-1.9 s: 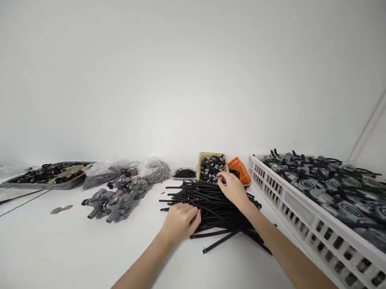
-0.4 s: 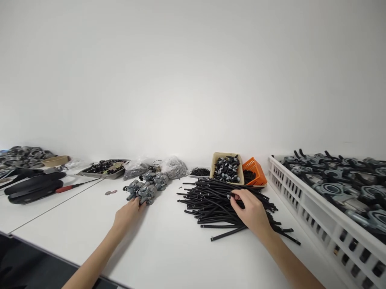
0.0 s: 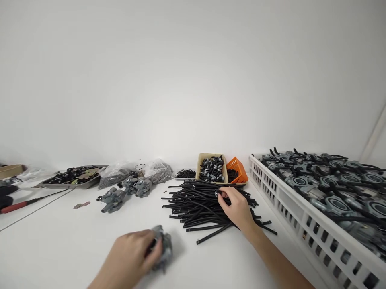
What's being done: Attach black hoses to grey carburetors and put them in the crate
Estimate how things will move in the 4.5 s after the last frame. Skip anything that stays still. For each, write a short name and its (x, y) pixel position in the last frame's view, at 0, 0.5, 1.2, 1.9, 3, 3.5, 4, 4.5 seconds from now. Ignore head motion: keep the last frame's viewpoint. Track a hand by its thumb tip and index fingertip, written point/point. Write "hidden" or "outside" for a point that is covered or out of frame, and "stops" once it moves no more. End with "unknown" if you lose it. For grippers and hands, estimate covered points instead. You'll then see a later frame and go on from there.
grey carburetor: (160, 249) (217, 238) (215, 233) stops
metal cap with black rubber elbow: (219, 194) (222, 191) (221, 212) stops
left hand: (161, 240)/(153, 256) (228, 231)/(210, 228) (215, 219)/(219, 214) (209, 209)/(216, 215) (209, 208)/(214, 218) stops
right hand: (221, 195)/(218, 193) (221, 190)/(223, 191) (222, 216)/(220, 210) (221, 217)/(222, 209) (221, 214)/(216, 207) (221, 214)/(214, 205) (222, 213)/(212, 203) (222, 222)/(212, 203)

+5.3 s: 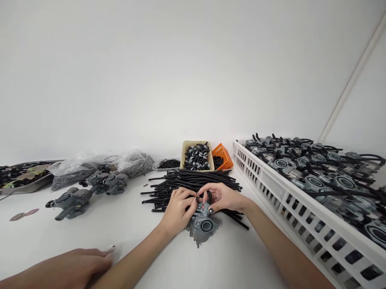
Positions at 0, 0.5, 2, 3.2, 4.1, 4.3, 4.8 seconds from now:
left hand: (196, 199)/(202, 206) (152, 228)/(154, 219) (202, 225)/(200, 206) stops

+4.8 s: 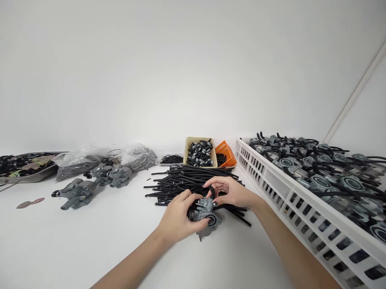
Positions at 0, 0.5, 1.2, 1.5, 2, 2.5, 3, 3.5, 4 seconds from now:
right hand: (212, 206)/(204, 188) (215, 203)/(207, 190) (214, 205)/(205, 188) (215, 205)/(205, 189) (209, 206)/(203, 188) (214, 191)/(208, 189) (212, 191)/(226, 197) (212, 201)/(213, 196) (214, 202)/(202, 176)

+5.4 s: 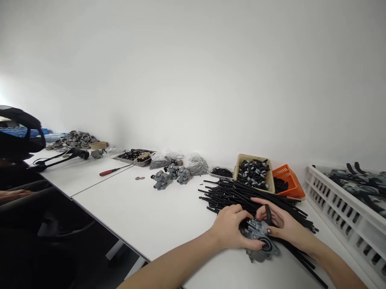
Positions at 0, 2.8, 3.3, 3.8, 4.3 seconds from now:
grey carburetor: (260, 240) (256, 235) (256, 235) (260, 232) (254, 232)
right hand: (265, 226)/(254, 196) (267, 216)/(257, 204) (266, 216)/(257, 204) (263, 216)/(258, 213) (264, 216)/(259, 215)

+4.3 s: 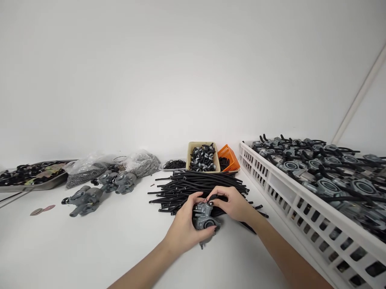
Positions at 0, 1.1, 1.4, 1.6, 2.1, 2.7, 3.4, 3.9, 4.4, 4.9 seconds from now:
grey carburetor: (204, 221) (204, 219) (203, 220) (203, 220) (203, 221) (206, 231) (206, 238) (171, 191) (168, 188) (171, 190)
metal cap with black rubber elbow: (212, 199) (210, 199) (210, 198) (210, 198) (210, 201) (209, 195) (214, 201) (162, 166) (161, 165) (167, 166)
left hand: (210, 227)/(203, 194) (209, 224)/(203, 199) (208, 225)/(202, 198) (207, 225)/(202, 197) (206, 226)/(202, 197) (196, 226)/(211, 217) (197, 228)/(217, 214) (168, 185)/(170, 177) (162, 181)/(165, 176) (161, 181)/(168, 176)
right hand: (211, 201)/(207, 202) (210, 200)/(205, 199) (212, 198)/(209, 197) (212, 200)/(207, 199) (207, 210)/(202, 207) (209, 201)/(198, 205) (213, 197)/(207, 200) (225, 182)/(220, 176) (214, 174)/(214, 177) (218, 173)/(215, 166)

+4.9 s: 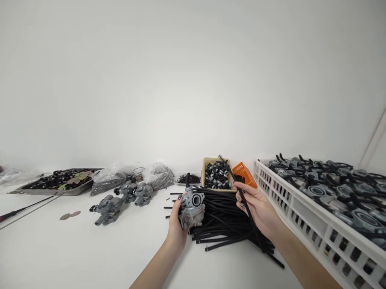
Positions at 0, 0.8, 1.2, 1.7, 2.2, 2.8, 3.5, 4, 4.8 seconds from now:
grey carburetor: (192, 207) (198, 213) (199, 217) (196, 212) (196, 215) (197, 214) (208, 226) (208, 229) (210, 225)
metal cap with black rubber elbow: (188, 181) (192, 189) (194, 193) (188, 189) (189, 191) (187, 189) (204, 196) (208, 197) (208, 195)
black rubber hose: (244, 201) (239, 203) (246, 205) (244, 216) (239, 219) (237, 219) (227, 223) (216, 249) (198, 239)
left hand: (183, 197)/(188, 192) (190, 204)/(193, 200) (192, 207)/(193, 200) (188, 206)/(189, 200) (187, 208)/(188, 201) (188, 208)/(191, 202) (201, 211)/(205, 205) (194, 204)/(212, 212) (203, 209)/(210, 210)
right hand: (240, 193)/(236, 185) (237, 198)/(234, 201) (220, 217)/(218, 216) (214, 223)/(214, 225) (213, 227)/(217, 231) (215, 223)/(217, 226) (219, 224)/(224, 208) (219, 229)/(210, 206) (221, 219)/(222, 195)

